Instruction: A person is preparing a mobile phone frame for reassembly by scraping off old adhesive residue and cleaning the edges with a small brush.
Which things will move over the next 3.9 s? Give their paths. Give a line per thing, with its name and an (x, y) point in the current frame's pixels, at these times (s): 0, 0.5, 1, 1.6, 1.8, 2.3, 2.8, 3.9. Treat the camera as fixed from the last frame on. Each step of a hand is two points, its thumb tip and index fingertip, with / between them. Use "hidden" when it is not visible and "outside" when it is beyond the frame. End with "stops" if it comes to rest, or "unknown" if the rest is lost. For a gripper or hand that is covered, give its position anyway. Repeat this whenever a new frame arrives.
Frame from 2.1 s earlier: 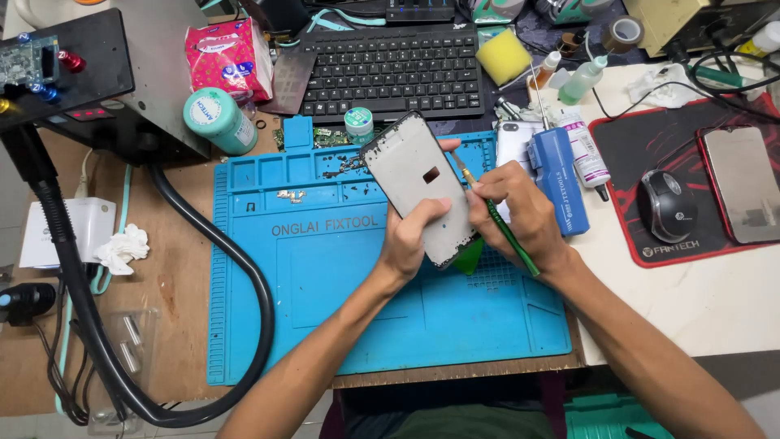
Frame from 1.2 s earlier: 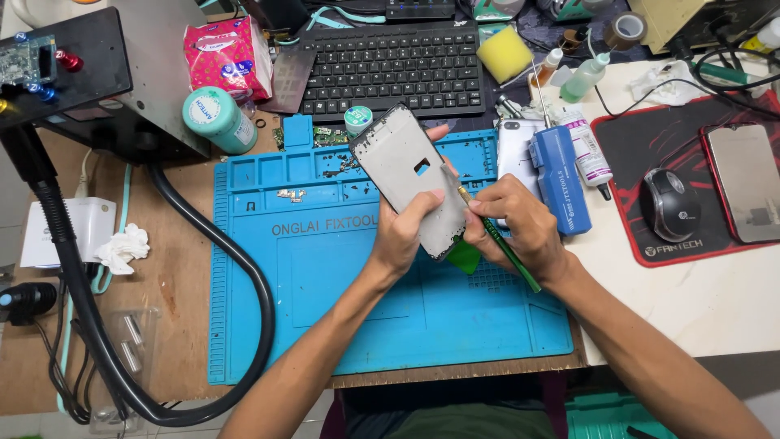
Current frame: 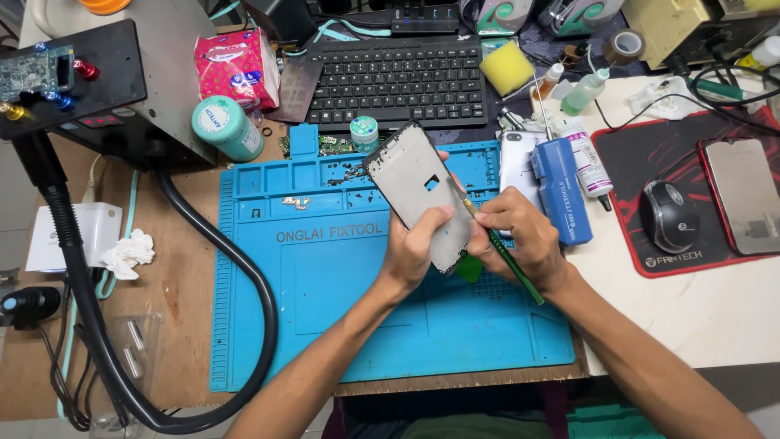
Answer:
grey phone frame with black edges: (420, 196) (420, 196) (419, 196) (423, 202) (418, 198) (424, 198) (429, 201) (444, 201)
left hand: (456, 204)/(451, 156) (454, 207)/(450, 158) (455, 202)/(456, 162) (454, 211)/(450, 162) (452, 208)/(448, 159) (460, 202)/(454, 172) (462, 199)/(458, 180) (473, 204)/(480, 181)
right hand: (471, 219)/(476, 220) (471, 218)/(476, 219) (471, 218)/(476, 219) (469, 215)/(478, 219) (468, 218)/(478, 222) (468, 217)/(477, 219) (469, 212)/(477, 214) (479, 200)/(486, 201)

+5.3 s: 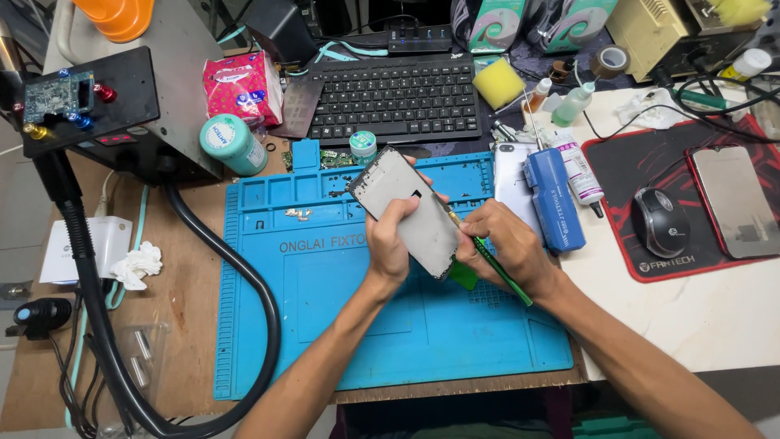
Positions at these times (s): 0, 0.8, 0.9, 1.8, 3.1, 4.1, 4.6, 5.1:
grey phone frame with black edges: (406, 213) (407, 215) (403, 213) (438, 233) stops
green-handled scraper knife: (487, 256) (487, 256) (487, 258) (492, 245) (496, 243) (505, 231) (508, 238) (507, 239)
left hand: (418, 201)/(421, 160) (418, 204)/(419, 164) (413, 200)/(416, 164) (453, 213)/(452, 201) (457, 224)/(452, 214) (453, 220)/(444, 221) (456, 223)/(449, 221) (456, 222)/(455, 176)
right hand: (456, 229)/(462, 231) (455, 230)/(460, 232) (454, 233)/(459, 235) (461, 216)/(469, 219) (465, 214)/(474, 217) (470, 211)/(476, 211) (477, 211)/(484, 210) (476, 212)/(483, 213)

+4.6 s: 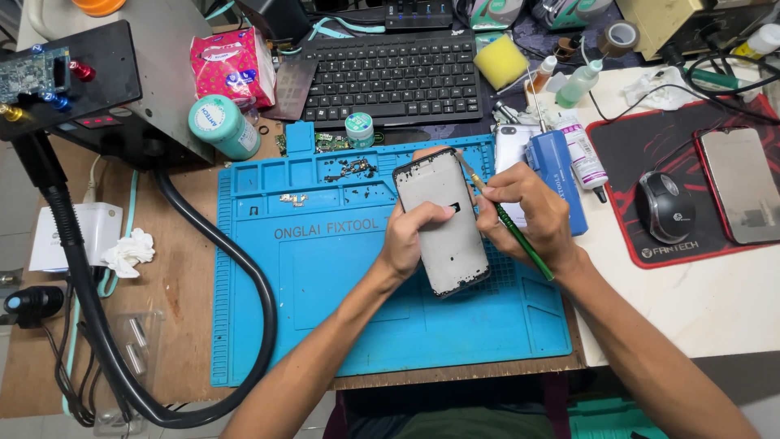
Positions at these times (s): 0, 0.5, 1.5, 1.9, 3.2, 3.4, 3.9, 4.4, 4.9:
grey phone frame with black edges: (441, 222) (441, 222) (437, 223) (435, 225) (436, 220) (436, 220) (433, 222) (420, 224) (425, 223)
left hand: (455, 209)/(449, 207) (456, 208)/(455, 159) (464, 201)/(461, 180) (465, 208)/(460, 188) (441, 206)/(444, 146) (442, 205)/(445, 146) (444, 212)/(450, 149) (451, 212)/(461, 183) (451, 210)/(462, 175)

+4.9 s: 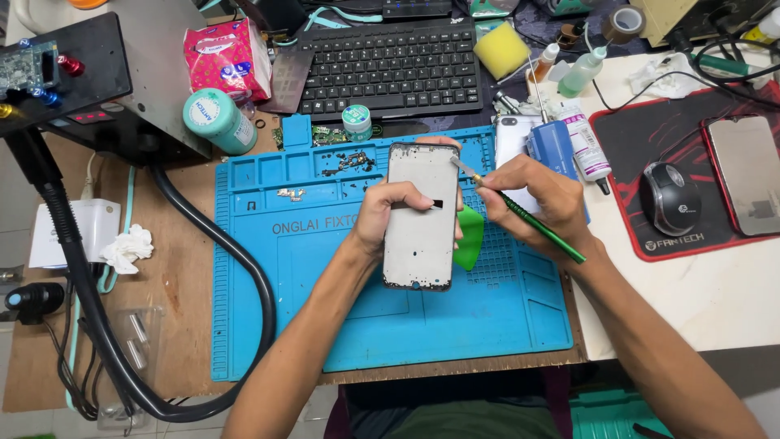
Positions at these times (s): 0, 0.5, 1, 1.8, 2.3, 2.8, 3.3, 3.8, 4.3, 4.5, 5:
grey phone frame with black edges: (422, 217) (423, 217) (416, 219) (418, 223) (412, 223) (410, 226) (396, 213) (386, 212) (375, 208) stops
green-handled scraper knife: (523, 213) (519, 213) (516, 217) (527, 211) (529, 214) (525, 213) (554, 190) (491, 191) (478, 222) (477, 231) (476, 231)
left hand: (448, 203)/(460, 167) (453, 198)/(458, 162) (450, 210)/(455, 182) (427, 215)/(469, 176) (420, 215)/(461, 159) (418, 217)/(467, 194) (415, 197)/(424, 175) (411, 205)/(385, 157) (418, 213)/(393, 155) (427, 205)/(390, 157) (430, 200)/(393, 156)
right hand: (478, 188)/(484, 189) (479, 185)/(485, 183) (477, 189)/(481, 190) (481, 189)/(488, 191) (485, 190)/(487, 191) (480, 191)/(484, 193) (516, 153)/(522, 151) (453, 182)/(453, 166) (451, 205)/(460, 200) (449, 211)/(455, 211) (450, 212)/(455, 214)

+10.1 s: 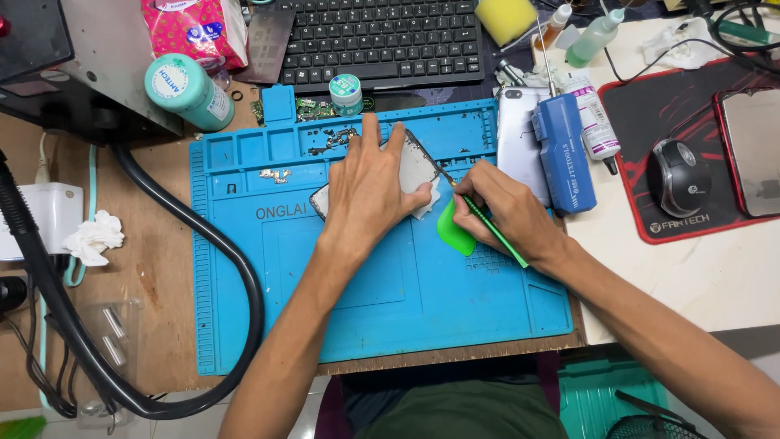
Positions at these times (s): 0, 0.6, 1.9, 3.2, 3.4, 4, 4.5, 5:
grey phone frame with black edges: (374, 183) (374, 182) (374, 182) (376, 185) (375, 185) (415, 156) (428, 179) (428, 179)
green-handled scraper knife: (484, 219) (482, 219) (481, 211) (477, 211) (486, 208) (552, 198) (576, 253) (578, 251)
left hand: (431, 187)/(399, 130) (430, 188)/(400, 130) (433, 191)/(399, 135) (427, 189)/(395, 135) (429, 188)/(395, 136) (477, 166)/(409, 93) (489, 195)/(419, 120) (488, 195)/(422, 120)
right hand: (454, 193)/(458, 195) (453, 195)/(456, 199) (450, 187)/(453, 190) (445, 182)/(449, 187) (454, 182)/(459, 181) (516, 164)/(530, 155) (521, 220)/(526, 210) (518, 217)/(517, 207)

